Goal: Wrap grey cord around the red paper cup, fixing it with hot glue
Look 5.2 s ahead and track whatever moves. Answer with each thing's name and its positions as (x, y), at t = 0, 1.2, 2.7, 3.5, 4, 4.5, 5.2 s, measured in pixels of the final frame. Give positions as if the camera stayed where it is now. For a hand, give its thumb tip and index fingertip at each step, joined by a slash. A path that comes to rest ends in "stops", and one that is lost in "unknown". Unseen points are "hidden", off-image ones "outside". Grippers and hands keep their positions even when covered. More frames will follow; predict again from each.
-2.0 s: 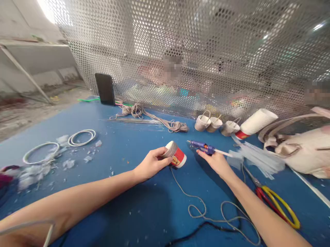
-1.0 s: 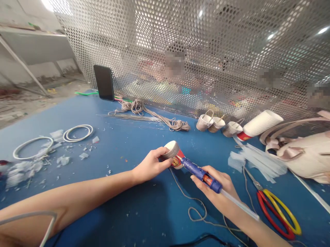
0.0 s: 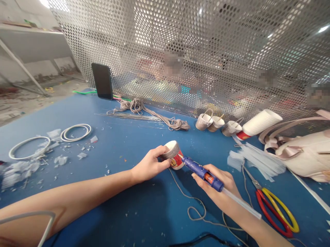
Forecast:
blue hot glue gun: (202, 174) (202, 177) (208, 170) (205, 174) (212, 169) (204, 142) (203, 143)
right hand: (195, 176)/(199, 179) (195, 178)/(200, 181) (196, 173)/(206, 181) (195, 175)/(205, 184) (200, 171)/(208, 180) (198, 142)/(198, 144) (177, 166)/(180, 165)

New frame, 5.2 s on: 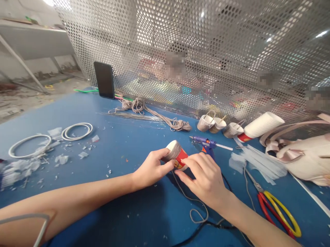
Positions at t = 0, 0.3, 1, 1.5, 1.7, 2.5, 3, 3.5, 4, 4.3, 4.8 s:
red paper cup: (177, 155) (175, 156) (176, 160) (177, 162) (177, 163) (177, 164) (177, 164) (178, 164) (180, 163) (181, 163) (182, 162)
left hand: (174, 161)/(174, 164) (175, 164)/(173, 167) (176, 165)/(177, 165) (175, 167)/(176, 168) (175, 166)/(174, 168) (173, 166)/(170, 170) (173, 166)/(171, 169) (172, 159)/(166, 169) (172, 161)/(169, 171) (171, 159)/(175, 165) (171, 163)/(175, 167)
right hand: (180, 167)/(182, 166) (185, 163)/(182, 170) (185, 164)/(183, 169) (186, 162)/(185, 166) (186, 163)/(185, 166) (185, 162)/(186, 167) (186, 163)/(186, 166) (187, 162)/(186, 165) (187, 162)/(187, 164) stops

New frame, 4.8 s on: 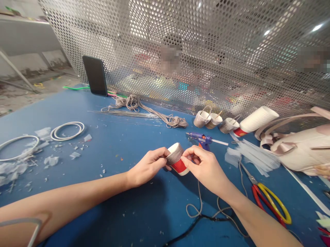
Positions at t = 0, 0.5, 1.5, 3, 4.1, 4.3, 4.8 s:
red paper cup: (178, 159) (175, 162) (172, 164) (171, 160) (172, 154) (172, 153) (170, 152)
blue hot glue gun: (202, 139) (202, 139) (202, 139) (202, 139) (203, 141) (210, 154) (199, 174)
left hand: (167, 161)/(171, 165) (171, 163)/(166, 165) (169, 164)/(165, 167) (168, 163)/(166, 164) (167, 157)/(165, 158) stops
right hand: (185, 158)/(184, 161) (182, 159)/(183, 164) (180, 161)/(180, 168) (181, 163)/(179, 169) (197, 143)/(197, 148) (203, 157)/(200, 160) (191, 177)/(194, 177)

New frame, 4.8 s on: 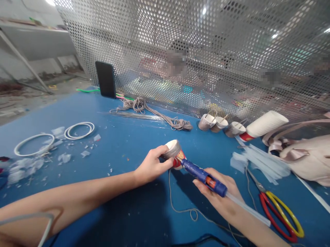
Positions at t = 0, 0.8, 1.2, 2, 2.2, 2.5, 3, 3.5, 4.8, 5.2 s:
blue hot glue gun: (204, 178) (206, 177) (208, 176) (211, 173) (209, 176) (204, 181) (202, 160) (201, 147) stops
right hand: (196, 180)/(199, 180) (198, 181)/(200, 181) (199, 179)/(203, 181) (201, 175)/(210, 183) (199, 178)/(207, 184) (197, 184)/(200, 185) unknown

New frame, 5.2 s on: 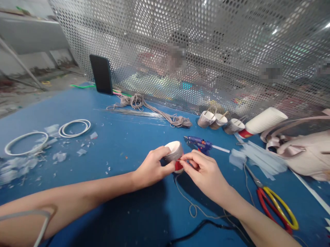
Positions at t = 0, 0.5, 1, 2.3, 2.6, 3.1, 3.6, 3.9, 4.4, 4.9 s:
red paper cup: (175, 156) (176, 160) (177, 160) (177, 161) (177, 161) (178, 159) (183, 150) (179, 159) (171, 152) (167, 151)
length of grey cord: (193, 209) (193, 209) (194, 208) (194, 208) (195, 209) (196, 211) (195, 210) (200, 214) (245, 244) (229, 223)
left hand: (175, 161)/(168, 165) (173, 163)/(170, 166) (173, 163)/(169, 166) (174, 164)/(168, 166) (174, 161)/(167, 167) (169, 149)/(163, 160) (172, 147)/(180, 149) (176, 149)/(177, 158) (169, 147)/(167, 155) (163, 149)/(159, 157)
right hand: (184, 161)/(183, 165) (184, 160)/(185, 166) (186, 158)/(186, 163) (187, 157)/(187, 162) (185, 157)/(186, 162) (185, 154)/(184, 153) (179, 159)/(184, 141) (188, 155)/(189, 139) (265, 205)/(256, 211) (241, 222)/(233, 202)

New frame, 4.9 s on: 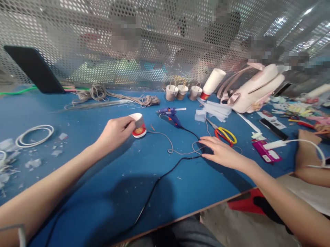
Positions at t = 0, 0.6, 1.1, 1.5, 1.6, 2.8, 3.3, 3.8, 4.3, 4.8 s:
red paper cup: (138, 126) (138, 125) (137, 124) (137, 124) (137, 125) (141, 127) (147, 134) (151, 135) (147, 129) (144, 127)
length of grey cord: (190, 152) (184, 153) (192, 154) (192, 154) (192, 154) (192, 154) (192, 154) (196, 152) (179, 155) (179, 155)
red and yellow scissors: (221, 132) (221, 132) (218, 132) (206, 124) (206, 121) (208, 124) stops
left hand: (133, 124)/(133, 133) (132, 124)/(132, 130) (131, 122)/(132, 129) (131, 123)/(132, 128) (131, 123)/(131, 129) (132, 124)/(137, 128) (139, 129)/(145, 132) (148, 139)/(147, 136) (144, 135)/(143, 134) (143, 133)/(141, 133)
right hand: (203, 153)/(198, 144) (185, 158)/(183, 158) (222, 135)/(219, 130) (208, 126)/(206, 122) (207, 122)/(205, 121) unknown

